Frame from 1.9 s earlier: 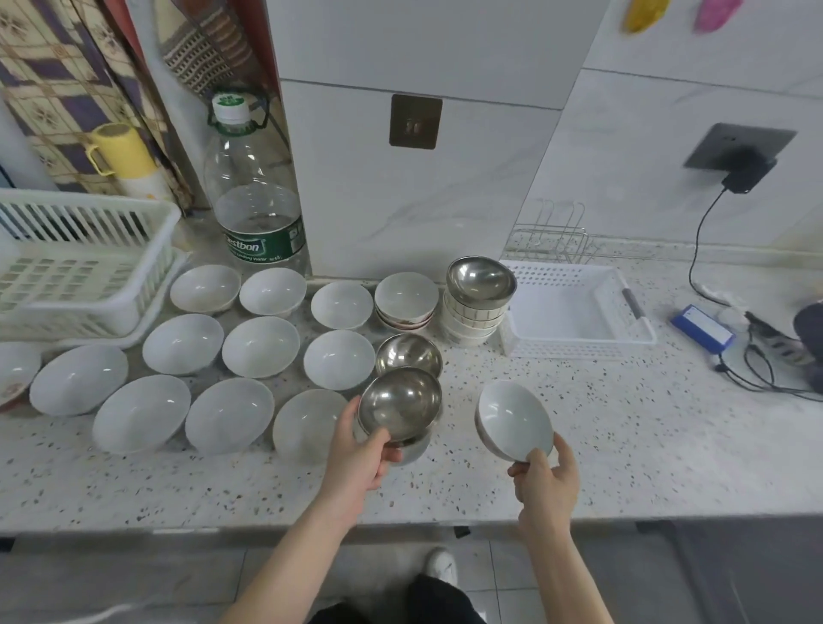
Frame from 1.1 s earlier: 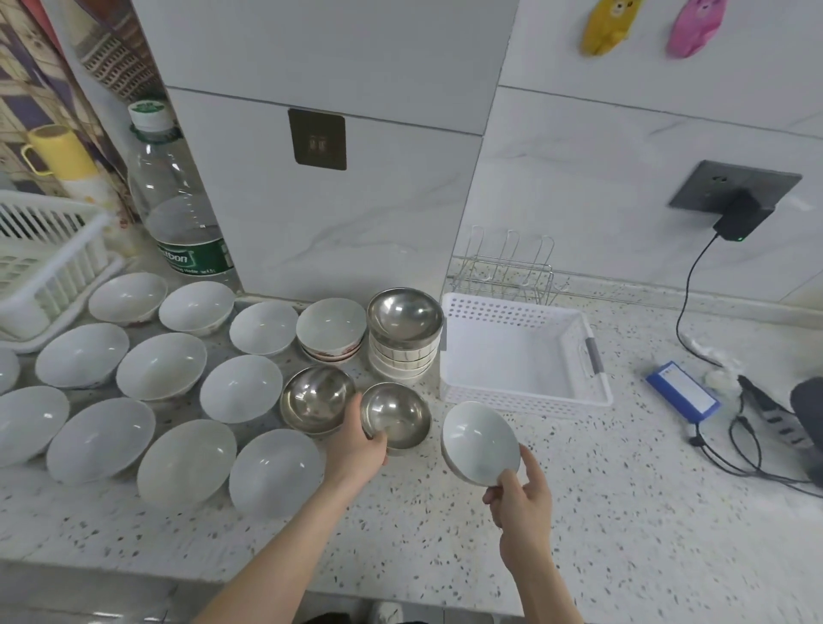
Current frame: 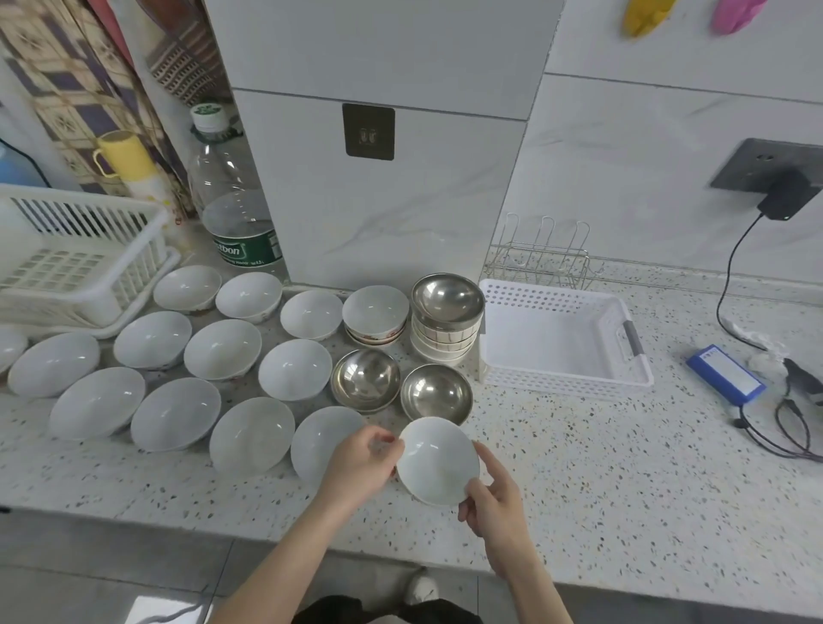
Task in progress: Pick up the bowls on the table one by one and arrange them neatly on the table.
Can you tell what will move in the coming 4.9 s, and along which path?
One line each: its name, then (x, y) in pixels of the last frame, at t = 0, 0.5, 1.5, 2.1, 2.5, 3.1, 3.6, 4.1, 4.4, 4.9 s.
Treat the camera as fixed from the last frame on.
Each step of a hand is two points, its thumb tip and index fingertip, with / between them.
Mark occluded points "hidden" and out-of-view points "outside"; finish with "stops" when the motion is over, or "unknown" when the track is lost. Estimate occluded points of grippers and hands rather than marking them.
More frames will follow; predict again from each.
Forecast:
large white bowl: (436, 461) (413, 469) stops
steel bowl: (447, 301) (447, 301) (447, 301) (446, 300) (438, 291) (330, 340) (327, 348) (367, 399) (397, 416) (427, 412)
cream bowl with grid pattern: (446, 332) (446, 332) (446, 332) (446, 332) (446, 332) (445, 309) (461, 296) (521, 411) (530, 443) (509, 415)
left hand: (401, 439)/(398, 437) (374, 452)/(363, 457) (400, 360)/(394, 369) (432, 315)/(427, 312) (415, 311)/(417, 299) (325, 366)/(334, 363) (314, 374)/(322, 372) (343, 426)/(348, 407) (373, 446)/(379, 422) (415, 445)/(411, 426)
right hand: (471, 487)/(466, 444) (441, 493)/(437, 448) (487, 401)/(487, 379) (511, 383)/(509, 364) (505, 372)/(503, 353) (465, 324)/(470, 315) (481, 331)/(479, 310) (525, 457)/(542, 419) (540, 489)/(554, 452) (535, 449)/(533, 408)

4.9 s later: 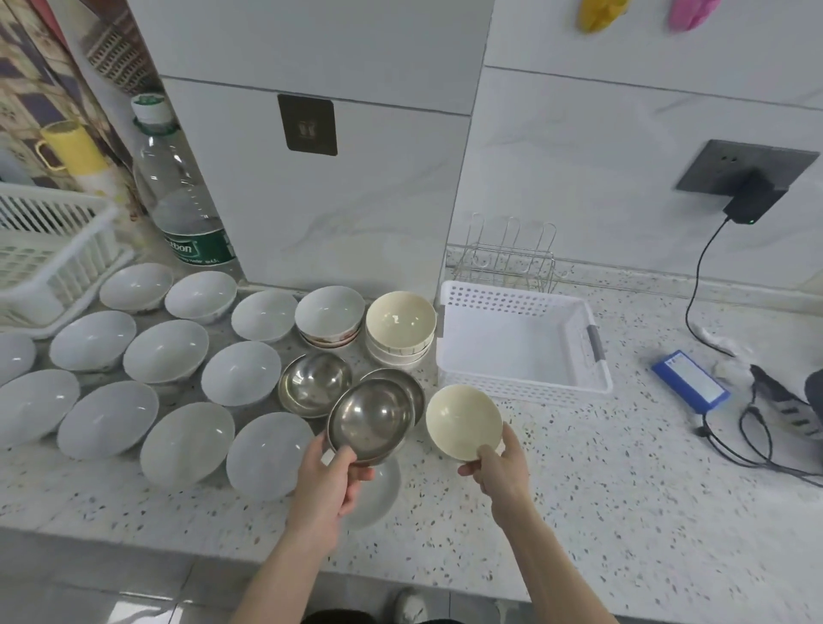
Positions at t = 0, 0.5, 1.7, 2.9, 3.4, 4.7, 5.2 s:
steel bowl: (372, 419) (384, 418) (456, 503) (443, 495) stops
cream bowl with grid pattern: (400, 322) (400, 322) (400, 322) (400, 322) (401, 321) (403, 315) (332, 291)
left hand: (355, 454)/(355, 433) (370, 447)/(361, 423) (436, 517)/(418, 465) (426, 492)/(394, 438) (387, 333)/(360, 314) (374, 326)/(384, 299) (312, 320)/(322, 291)
right hand: (486, 458)/(486, 415) (484, 445)/(488, 406) (495, 512)/(488, 503) (499, 466)/(495, 478) (465, 409)/(458, 415) (458, 381)/(446, 384) (411, 343)/(430, 335)

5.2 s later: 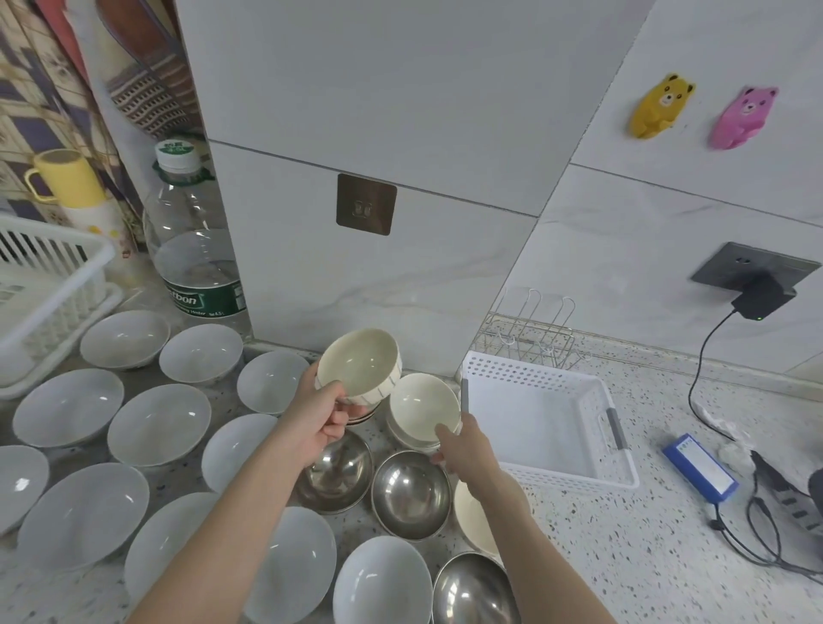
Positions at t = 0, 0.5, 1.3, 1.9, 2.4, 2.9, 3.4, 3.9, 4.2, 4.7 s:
cream bowl with grid pattern: (359, 367) (331, 390) (468, 449) (504, 483) (513, 491) (545, 534) outside (554, 620) stops
ivory bowl: (423, 408) (417, 407) (631, 523) (605, 540) (583, 528) (570, 519) stops
left hand: (339, 402)/(348, 367) (313, 424)/(318, 392) (447, 487)/(455, 444) (494, 530)/(494, 481) (507, 542)/(504, 490) (530, 580)/(530, 509) outside/(554, 585) outside/(506, 573) outside/(510, 566) (377, 434)/(355, 425)
right hand: (440, 428)/(455, 415) (446, 432)/(452, 393) (619, 562)/(640, 512) (607, 572)/(603, 512) (593, 558)/(604, 509) (622, 580)/(602, 567) outside outside (600, 622)/(595, 620) (554, 500)/(540, 500)

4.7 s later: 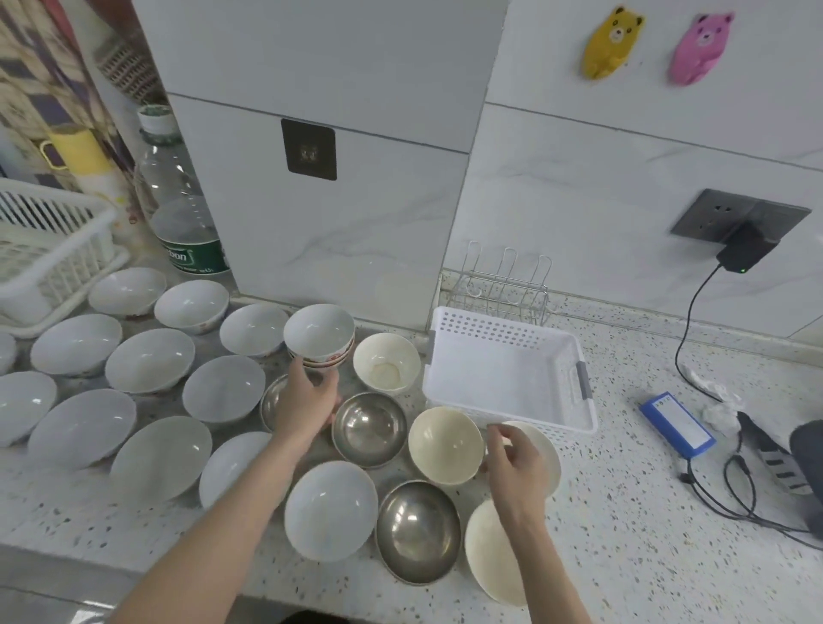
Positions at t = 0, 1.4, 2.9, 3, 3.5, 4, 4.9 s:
white bowl with red outer pattern: (319, 333) (234, 311) (464, 382) (488, 395) (531, 431) (559, 453) (650, 550)
white bowl with red emblem: hidden (316, 337) (604, 415) (628, 439) (612, 483) (606, 479) (605, 478)
left hand: (334, 369)/(318, 363) (226, 332)/(228, 322) (446, 418)/(450, 384) (471, 431)/(474, 393) (514, 468)/(512, 426) (535, 486)/(534, 437) (608, 561)/(631, 506)
right hand: (493, 430)/(480, 430) (336, 336)/(359, 339) (614, 462)/(634, 427) (637, 488)/(656, 449) (637, 525)/(639, 482) (626, 522)/(623, 479) (676, 567)/(666, 571)

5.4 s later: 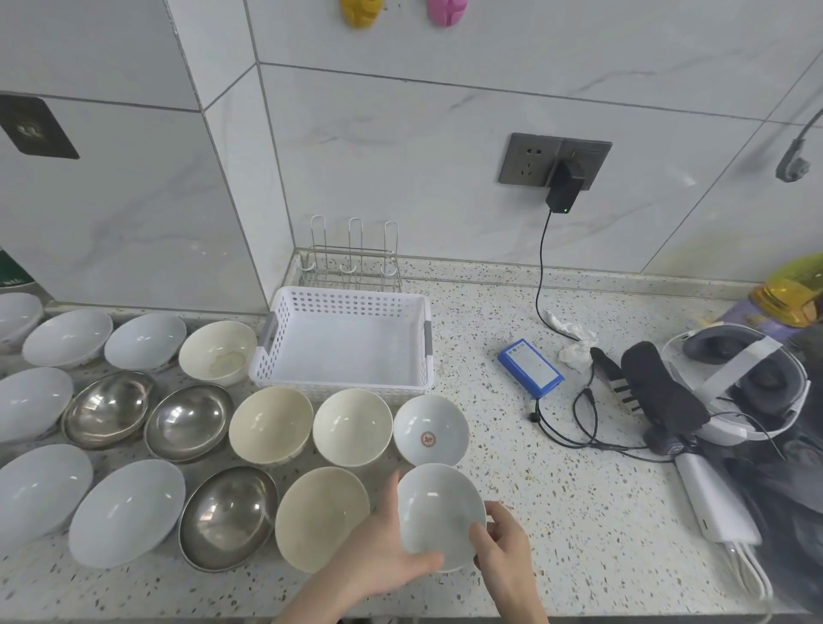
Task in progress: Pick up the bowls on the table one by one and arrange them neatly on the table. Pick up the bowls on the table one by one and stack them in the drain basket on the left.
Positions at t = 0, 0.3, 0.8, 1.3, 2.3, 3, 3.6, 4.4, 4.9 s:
left hand: (444, 554)/(405, 460) (435, 573)/(408, 464) (434, 576)/(408, 470) (389, 506)/(380, 472) outside outside outside outside outside
right hand: (472, 531)/(463, 524) (466, 530)/(459, 527) (467, 538)/(459, 527) (482, 492)/(493, 469) outside outside outside outside outside

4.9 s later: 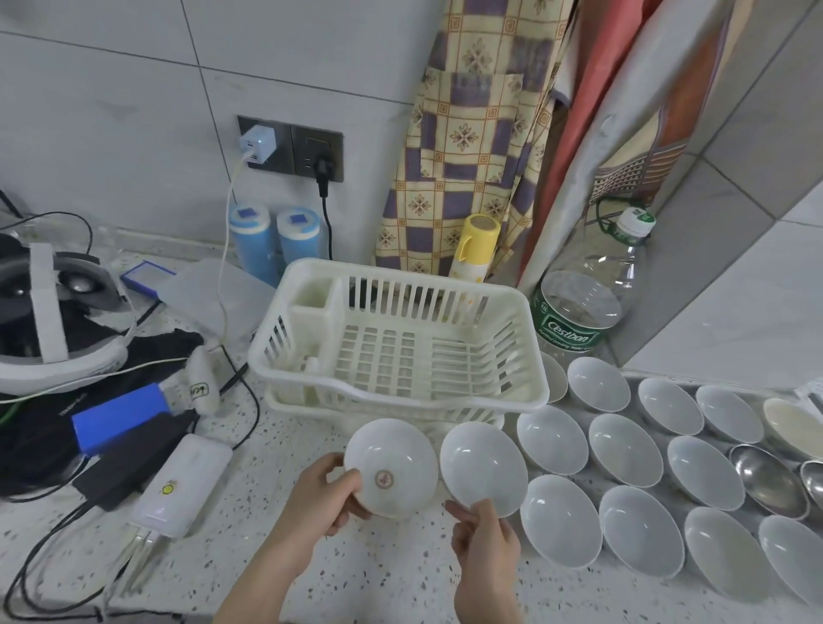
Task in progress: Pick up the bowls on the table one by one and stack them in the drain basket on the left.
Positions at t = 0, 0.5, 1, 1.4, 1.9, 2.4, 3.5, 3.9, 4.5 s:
white bowl with red emblem: (391, 467) (398, 381) (400, 326) (382, 323) (372, 328) (366, 324) (358, 321) (364, 326) (368, 335)
white bowl with red outer markings: (484, 468) (518, 397) (484, 318) (451, 304) (423, 309) (409, 314) (386, 307) (376, 310) (370, 320)
left hand: (354, 486)/(363, 461) (371, 395)/(369, 371) (374, 335)/(368, 324) (358, 340)/(356, 331) (349, 351)/(344, 338) (360, 355)/(366, 348) (367, 344)/(365, 332) (351, 337)/(359, 337) (351, 347)/(360, 343)
right hand: (473, 511)/(466, 506) (518, 441)/(515, 432) (500, 340)/(503, 324) (473, 321)/(466, 316) (450, 321)/(438, 318) (435, 327)/(421, 320) (412, 321)/(402, 301) (402, 325)/(393, 302) (395, 327)/(392, 312)

